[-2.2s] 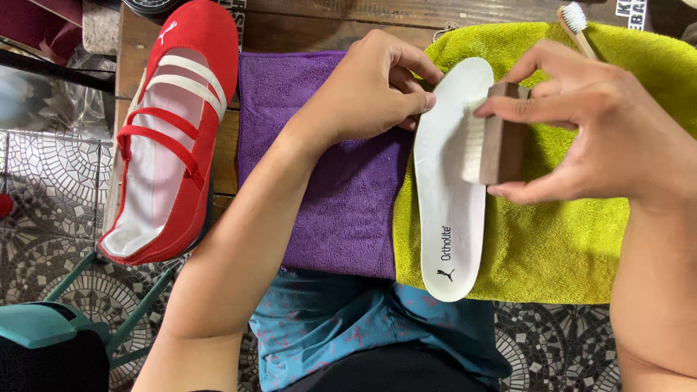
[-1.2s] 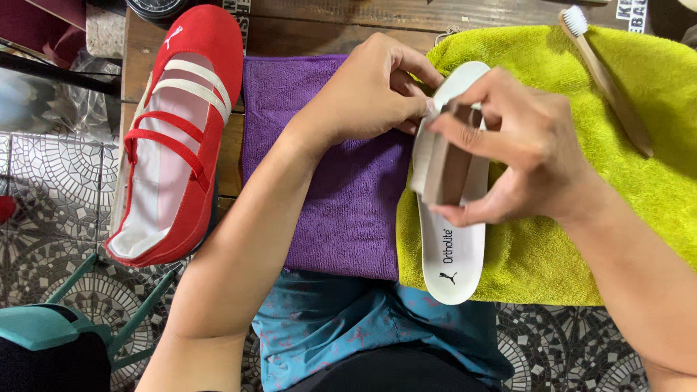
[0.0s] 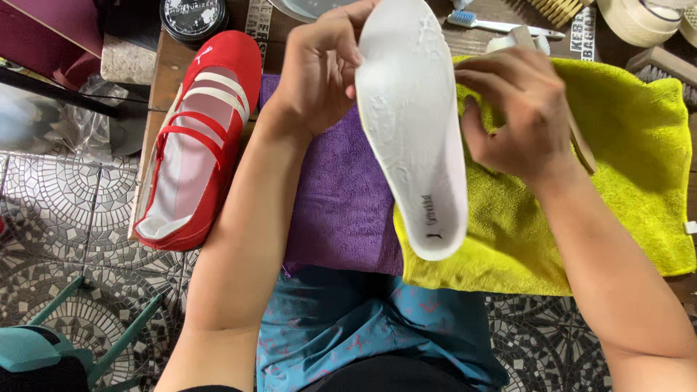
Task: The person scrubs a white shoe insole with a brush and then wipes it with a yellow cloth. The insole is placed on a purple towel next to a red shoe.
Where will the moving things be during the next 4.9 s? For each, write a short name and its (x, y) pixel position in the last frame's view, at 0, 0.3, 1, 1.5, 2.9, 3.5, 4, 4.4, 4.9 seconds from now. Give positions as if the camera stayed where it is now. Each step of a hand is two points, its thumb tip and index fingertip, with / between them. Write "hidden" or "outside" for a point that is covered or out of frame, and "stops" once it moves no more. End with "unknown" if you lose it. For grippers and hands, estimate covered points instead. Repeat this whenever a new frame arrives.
white shoe insole: (414, 125) (379, 117) (398, 130) (393, 139) (394, 130) (400, 147) (393, 153) (394, 152) (389, 130)
yellow cloth: (523, 207) (512, 207) (509, 192) (510, 205) (563, 167) (497, 193) (499, 202) (541, 167) (551, 170)
left hand: (355, 59)/(398, 31) (349, 54)/(383, 33) (406, 30)/(447, 47) (413, 41)/(426, 65) (415, 44)/(409, 78) (437, 57)/(434, 86) (417, 39)/(409, 75) (436, 56)/(420, 81) (430, 47)/(414, 79)
right hand: (470, 89)/(451, 81) (424, 110)/(428, 66) (486, 54)/(493, 61) (455, 64)/(441, 44) (404, 160)/(412, 154) (468, 53)/(467, 54) (447, 76)/(431, 75) (420, 103)/(404, 104) (414, 152)/(393, 157)

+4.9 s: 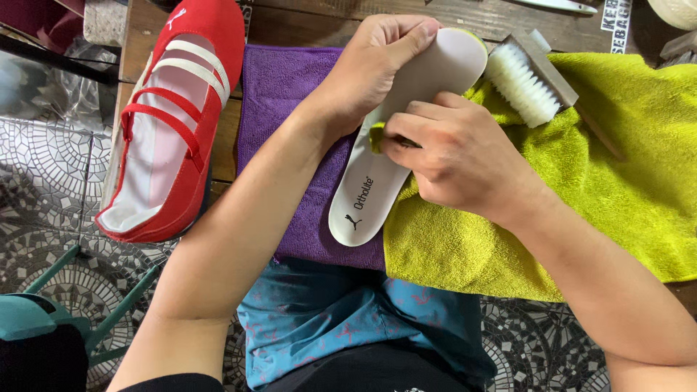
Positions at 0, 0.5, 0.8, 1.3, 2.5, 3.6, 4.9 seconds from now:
white shoe insole: (387, 120) (409, 120) (402, 123) (418, 80) (412, 100) (408, 95) (421, 81)
yellow cloth: (566, 174) (568, 172) (554, 170) (551, 171) (561, 175) (559, 178) (556, 177)
left hand: (440, 23)/(419, 61) (430, 3)/(446, 26) (426, 5)/(438, 40) (409, 2)/(409, 42) (424, 8)/(419, 46) (377, 17)/(348, 35) (408, 4)/(377, 26)
right hand: (413, 144)/(390, 149) (432, 71)/(420, 67) (430, 92)/(402, 81) (408, 135)/(381, 142) (425, 129)/(390, 136) (431, 143)/(398, 150) (408, 120)/(394, 122)

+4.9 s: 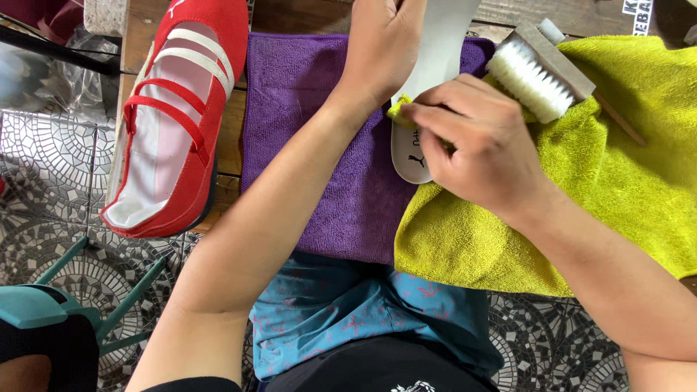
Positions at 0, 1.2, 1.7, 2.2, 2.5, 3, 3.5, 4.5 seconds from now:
white shoe insole: (433, 68) (442, 43) (433, 38) (429, 30) (437, 38) (441, 44) stops
yellow cloth: (577, 169) (602, 149) (595, 155) (614, 135) (608, 133) (589, 153) stops
left hand: outside/(387, 9) outside outside outside outside outside/(409, 1) outside outside
right hand: (420, 109)/(406, 111) (415, 125)/(395, 130) (427, 180)/(406, 187) (439, 124)/(418, 133) (451, 75)/(430, 73) (430, 115)/(397, 117) (431, 138)/(409, 146) (420, 107)/(391, 103)

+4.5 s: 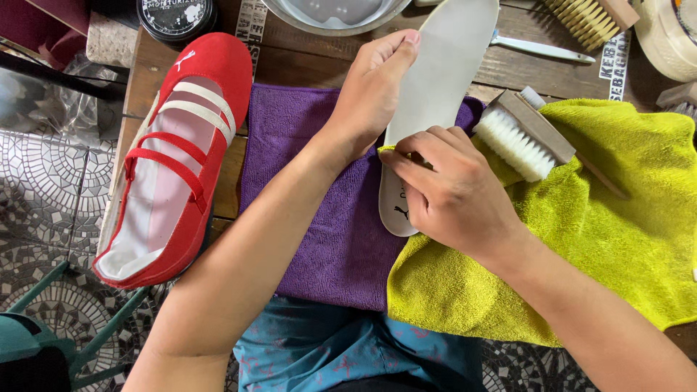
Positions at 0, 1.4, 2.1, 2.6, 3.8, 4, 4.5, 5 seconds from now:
white shoe insole: (427, 107) (359, 205) (356, 209) (355, 210) (404, 132) (421, 115) (419, 122) (419, 126)
yellow cloth: (566, 218) (576, 219) (563, 216) (530, 270) (564, 219) (563, 218) (558, 211) (553, 215)
left hand: (416, 33)/(429, 64) (362, 152)/(359, 144) (368, 157)/(362, 143) (368, 155)/(360, 146) (394, 57)/(402, 63) (407, 55)/(433, 51) (411, 61)/(438, 62) (412, 60)/(441, 55)
right hand: (412, 163)/(384, 159) (449, 128)/(429, 128) (424, 138)/(419, 150) (445, 180)/(461, 197) (433, 123)/(430, 127) (425, 130)/(421, 134) (417, 158)/(402, 166) (428, 168)/(408, 175)

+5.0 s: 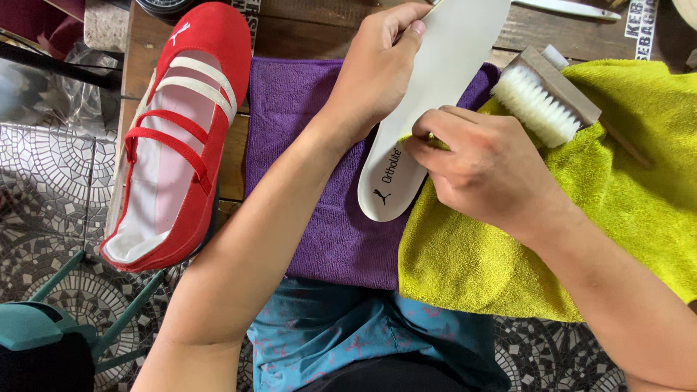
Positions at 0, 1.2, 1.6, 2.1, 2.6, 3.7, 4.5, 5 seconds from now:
white shoe insole: (430, 96) (432, 97) (431, 94) (428, 91) (429, 89) (455, 85) (438, 94) (434, 95)
yellow cloth: (577, 185) (575, 194) (584, 194) (582, 197) (580, 190) (567, 193) (570, 197) (562, 196)
left hand: (422, 23)/(454, 16) (423, 23)/(452, 21) (422, 24)/(453, 20) (424, 22)/(453, 20) (426, 21)/(457, 19) (441, 22)/(469, 13) (419, 7)/(402, 39) (420, 5)/(395, 38)
right hand: (441, 140)/(419, 148) (431, 155)/(403, 164) (437, 150)/(412, 161) (444, 131)/(429, 144) (442, 134)/(436, 150) (418, 150)/(399, 157) (398, 173)/(398, 185) (396, 159)/(392, 159)

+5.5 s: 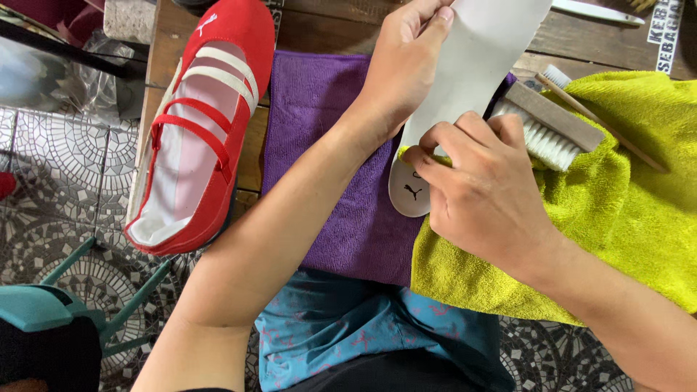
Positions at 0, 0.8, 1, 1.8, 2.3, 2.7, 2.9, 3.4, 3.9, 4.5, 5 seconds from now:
white shoe insole: (460, 87) (462, 92) (463, 90) (388, 164) (389, 176) (405, 155) (429, 129) (466, 148) (463, 148) (524, 148) (513, 150)
wooden block brush with white bristles: (548, 124) (548, 124) (548, 124) (548, 124) (548, 124) (548, 124) (548, 124) (548, 124) (548, 124) (548, 124) (653, 68)
yellow cloth: (577, 196) (599, 193) (624, 195) (528, 248) (527, 253) (547, 233) (547, 233) (578, 216) (570, 191) (592, 207) (592, 207)
wooden toothbrush: (603, 123) (603, 123) (603, 123) (603, 123) (603, 123) (603, 123) (603, 123) (647, 50) outside (659, 88) (665, 94)
left hand: (447, 9)/(459, 18) (452, 12)/outside (456, 7)/outside (390, 100)/(435, 86) (378, 113)/(420, 107) (413, 97)/(432, 104) (420, 79)/(477, 61) (447, 106)/(485, 98) (450, 100)/(474, 101) (498, 91)/(514, 95) (495, 83)/(491, 102)
right hand: (444, 165)/(415, 163) (447, 207)/(422, 227) (459, 166)/(435, 183) (470, 93)/(460, 110) (448, 123)/(442, 126) (532, 82)/(526, 53) (549, 54)/(543, 63) (573, 78)/(574, 54) (660, 1)/(669, 4) (667, 19)/outside (605, 105)/outside

